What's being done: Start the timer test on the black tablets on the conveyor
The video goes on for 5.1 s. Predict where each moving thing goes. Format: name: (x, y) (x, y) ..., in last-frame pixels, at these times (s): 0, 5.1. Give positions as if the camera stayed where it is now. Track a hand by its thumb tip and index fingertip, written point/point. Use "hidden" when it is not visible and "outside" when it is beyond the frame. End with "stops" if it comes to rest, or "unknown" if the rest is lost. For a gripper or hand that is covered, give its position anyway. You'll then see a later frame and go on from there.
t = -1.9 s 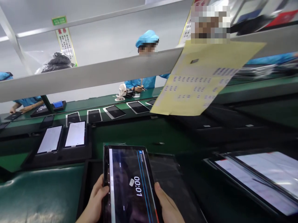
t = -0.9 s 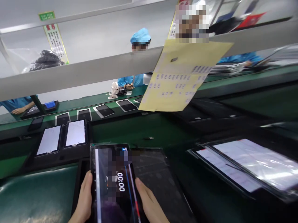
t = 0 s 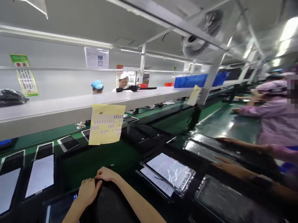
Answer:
black tablet in clear film: (107, 206) (107, 222)
left hand: (100, 182)/(96, 182) outside
right hand: (95, 170)/(99, 174) (129, 208)/(133, 200)

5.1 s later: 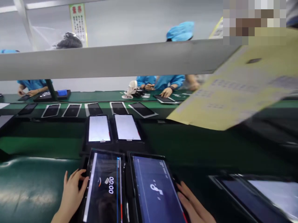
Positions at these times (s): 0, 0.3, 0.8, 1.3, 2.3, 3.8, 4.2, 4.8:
black tablet in clear film: (155, 190) (155, 190) (155, 190) (155, 190) (155, 190) (155, 190) (155, 190) (163, 195)
left hand: (86, 178)/(85, 171) (82, 183)/(82, 174) (83, 185)/(82, 176) (82, 186)/(82, 176) unknown
right hand: (181, 192)/(181, 185) (166, 205)/(157, 195) (179, 189)/(177, 181) (155, 200)/(147, 186) (176, 209)/(170, 198) (163, 191)/(151, 179) outside (170, 148)/(162, 150)

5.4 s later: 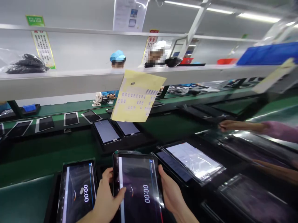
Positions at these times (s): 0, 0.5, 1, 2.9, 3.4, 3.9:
black tablet in clear film: (138, 193) (167, 201) (132, 191) (143, 196) (134, 191) (127, 188)
left hand: (120, 186)/(111, 170) (65, 196)/(62, 179) (113, 219)/(110, 188) (108, 215)/(115, 199) unknown
right hand: (156, 164)/(145, 166) (187, 192)/(170, 191) (155, 167)/(143, 169) unknown

